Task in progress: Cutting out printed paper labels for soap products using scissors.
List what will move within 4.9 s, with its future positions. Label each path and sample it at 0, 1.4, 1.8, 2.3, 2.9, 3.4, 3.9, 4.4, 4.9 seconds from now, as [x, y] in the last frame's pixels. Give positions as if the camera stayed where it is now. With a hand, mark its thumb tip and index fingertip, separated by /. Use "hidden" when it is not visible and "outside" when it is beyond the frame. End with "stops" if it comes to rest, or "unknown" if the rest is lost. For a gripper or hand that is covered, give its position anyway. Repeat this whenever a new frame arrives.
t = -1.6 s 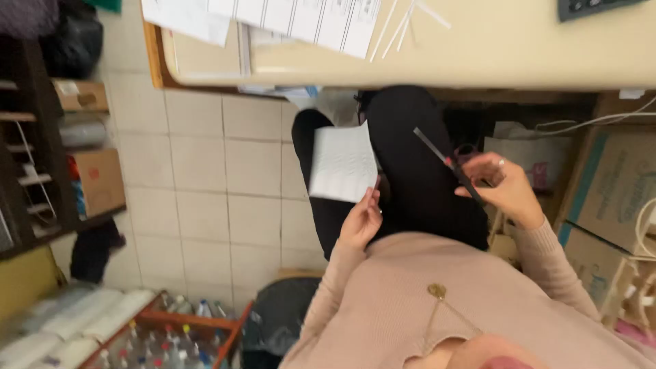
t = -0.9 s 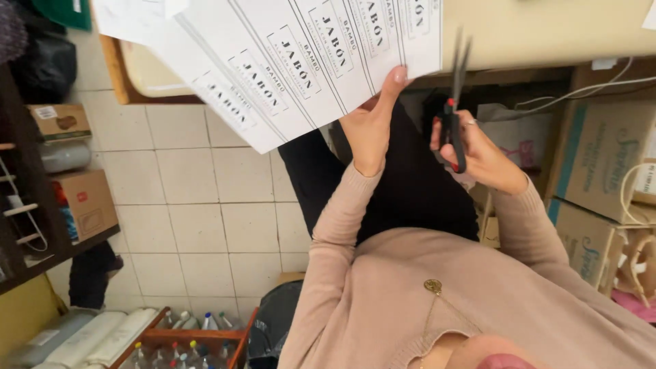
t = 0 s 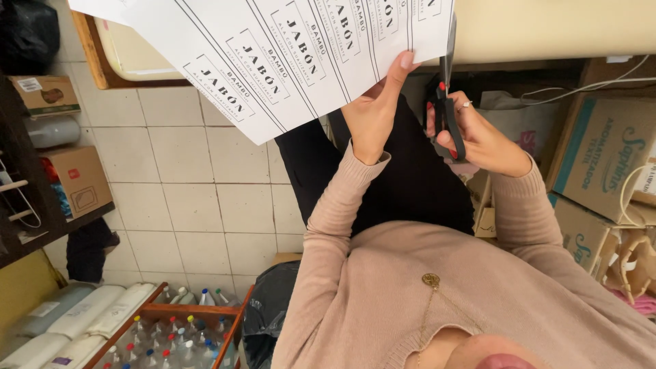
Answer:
printed sheet of soap labels: [292, 51] [292, 52] [291, 53] [296, 52] [310, 52] [315, 51] [327, 49] [333, 49] [335, 48]
left hand: [406, 60]/[397, 44] [404, 60]/[396, 47] [404, 60]/[397, 49] [405, 60]/[399, 51] [411, 63]/[404, 54] [415, 65]/[407, 56] [421, 69]/[415, 58] [423, 70]/[416, 61] [424, 71]/[421, 65]
right hand: [437, 137]/[435, 114] [437, 134]/[436, 112] [436, 132]/[441, 114] [433, 130]/[444, 114] [436, 124]/[440, 108] [435, 122]/[440, 106] [440, 113]/[443, 93] [442, 110]/[440, 83] [441, 105]/[442, 80]

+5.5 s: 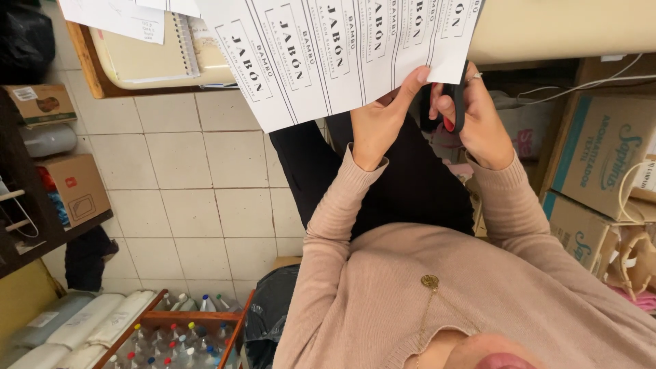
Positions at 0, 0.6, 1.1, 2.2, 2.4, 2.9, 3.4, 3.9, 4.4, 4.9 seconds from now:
black and red scissors: [454, 98] [463, 96] [467, 90] [520, 20] [528, 23] [521, 33] [451, 98] [435, 105] stops
printed sheet of soap labels: [336, 51] [342, 51] [341, 50] [258, 63] [260, 59] [352, 37] [300, 70] [321, 89] [318, 92] [317, 93]
left hand: [422, 76]/[417, 63] [425, 80]/[420, 67] [425, 82]/[420, 69] [357, 71]/[335, 53] [363, 82]/[344, 59] [385, 66]/[382, 47] [362, 71]/[352, 59] [385, 83]/[380, 76] [383, 86]/[377, 77] [383, 86]/[372, 72]
right hand: [440, 99]/[441, 74] [442, 88]/[447, 50] [445, 78]/[450, 42] [554, 14]/[501, 45] [539, 52]/[512, 25] [465, 68]/[490, 46] [441, 154]/[431, 111] [431, 156]/[423, 128] stops

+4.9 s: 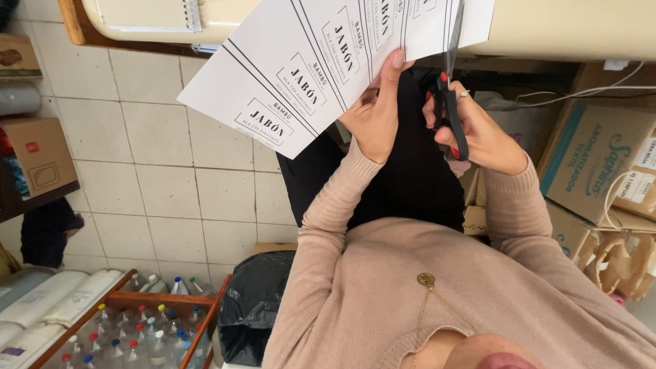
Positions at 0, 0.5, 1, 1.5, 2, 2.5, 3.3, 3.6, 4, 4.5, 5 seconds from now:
black and red scissors: [446, 86] [445, 86] [447, 84] [447, 83] [448, 81] [454, 81] [456, 86] [459, 87] [458, 88] [466, 89] [474, 85]
printed sheet of soap labels: [326, 62] [325, 62] [327, 60] [321, 55] [317, 51] [335, 46] [353, 44] [352, 42] [350, 41] [359, 39] [365, 37]
single soap label strip: hidden hidden [475, 20] [474, 18] [475, 13] [489, 10] [498, 8] [496, 6] hidden hidden hidden
left hand: [398, 60]/[387, 44] [398, 61]/[387, 45] [400, 60]/[389, 43] [401, 59]/[391, 43] [401, 55]/[395, 45] [411, 58]/[404, 42] [419, 63]/[415, 47] [420, 61]/[416, 47] [418, 61]/[416, 47] [422, 64]/[418, 50] [425, 65]/[422, 51]
right hand: [438, 140]/[426, 109] [437, 142]/[426, 108] [430, 128]/[434, 108] [428, 126]/[435, 106] [428, 125]/[436, 110] [433, 116]/[435, 94] [442, 106]/[438, 91] [440, 102]/[439, 80] [439, 103]/[438, 102] [442, 91]/[442, 77] [454, 82]/[447, 57]

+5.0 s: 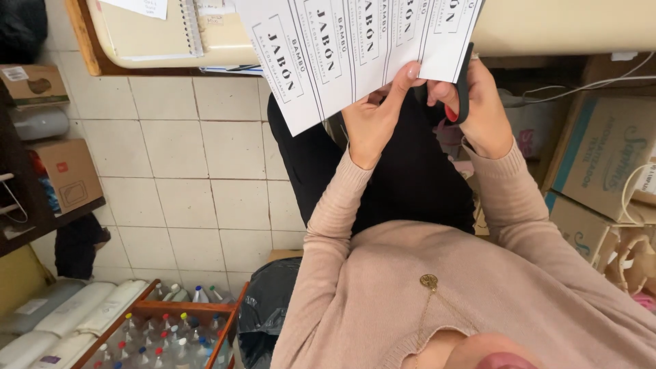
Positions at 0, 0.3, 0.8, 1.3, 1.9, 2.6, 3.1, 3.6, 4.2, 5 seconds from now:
black and red scissors: [462, 88] [462, 88] [465, 85] [465, 84] [477, 29] [438, 105] [430, 105] [429, 103] stops
printed sheet of soap labels: [353, 49] [354, 48] [359, 46] [360, 47] [318, 49] [307, 71] [292, 78] stops
left hand: [412, 73]/[409, 59] [411, 72]/[409, 58] [415, 75]/[412, 62] [415, 75]/[412, 62] [394, 60]/[384, 45] [379, 68]/[379, 56] [403, 73]/[392, 61] stops
right hand: [440, 87]/[435, 63] [436, 86]/[436, 69] [437, 70]/[441, 59] [439, 68]/[441, 57] [460, 33]/[454, 44] [429, 149]/[423, 128] [421, 151]/[423, 127] [420, 147]/[421, 127] [418, 143]/[422, 124] [421, 141]/[425, 122]

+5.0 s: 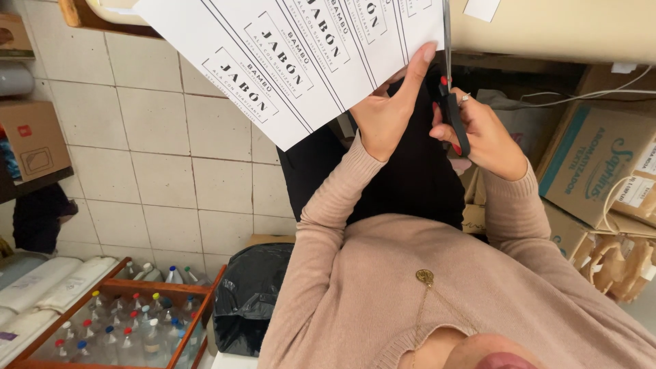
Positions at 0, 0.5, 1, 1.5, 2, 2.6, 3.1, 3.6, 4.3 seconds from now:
black and red scissors: [446, 90] [448, 90] [455, 82] [456, 83] [459, 82] [469, 80] [474, 89] stops
printed sheet of soap labels: [302, 51] [324, 45] [349, 45] [350, 46] [354, 45] [362, 29] [376, 35] [375, 34] [383, 27]
left hand: [428, 56]/[418, 46] [394, 55]/[387, 46] [412, 57]/[407, 48] [416, 58]/[409, 47] [425, 68]/[415, 54] [368, 58]/[367, 47] [399, 59]/[393, 46] [397, 59]/[393, 46] [402, 57]/[398, 48]
right hand: [431, 133]/[437, 114] [432, 131]/[440, 117] [437, 123]/[436, 103] [437, 123]/[440, 100] [437, 121]/[443, 107] [441, 118]/[448, 91] [451, 110]/[451, 99] [447, 108]/[450, 103] [451, 96]/[454, 83]

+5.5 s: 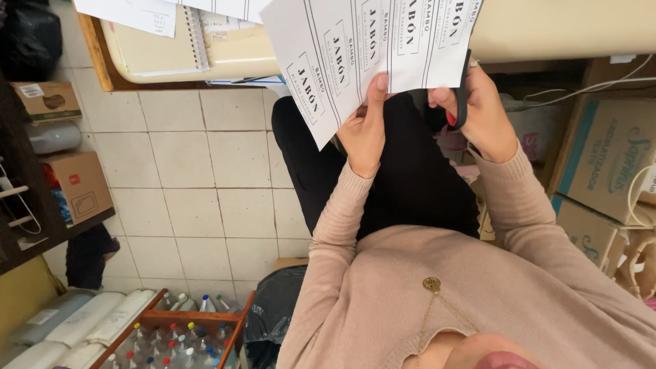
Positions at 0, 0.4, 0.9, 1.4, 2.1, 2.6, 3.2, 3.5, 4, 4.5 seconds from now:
black and red scissors: [460, 96] [463, 94] [466, 85] [467, 82] [463, 43] [468, 3] [428, 104] [425, 101] [419, 99] [420, 97]
printed sheet of soap labels: [367, 51] [358, 53] [359, 53] [361, 55] [340, 38] [305, 38] [317, 73] [315, 76] [313, 80] [314, 82]
left hand: [381, 81]/[378, 70] [377, 80]/[372, 69] [380, 81]/[376, 70] [379, 80]/[372, 64] [367, 59]/[364, 43] [345, 57]/[343, 42] [358, 82]/[361, 59] [389, 80]/[385, 73] [383, 76]/[380, 68] [386, 78]/[381, 68]
right hand: [437, 90]/[436, 71] [432, 96]/[432, 64] [437, 86]/[439, 52] [435, 84]/[439, 53] [438, 48]/[434, 32] [486, 15]/[443, 33] [423, 155]/[420, 128] [420, 154]/[416, 125] [417, 154]/[414, 122] [416, 149]/[414, 119]

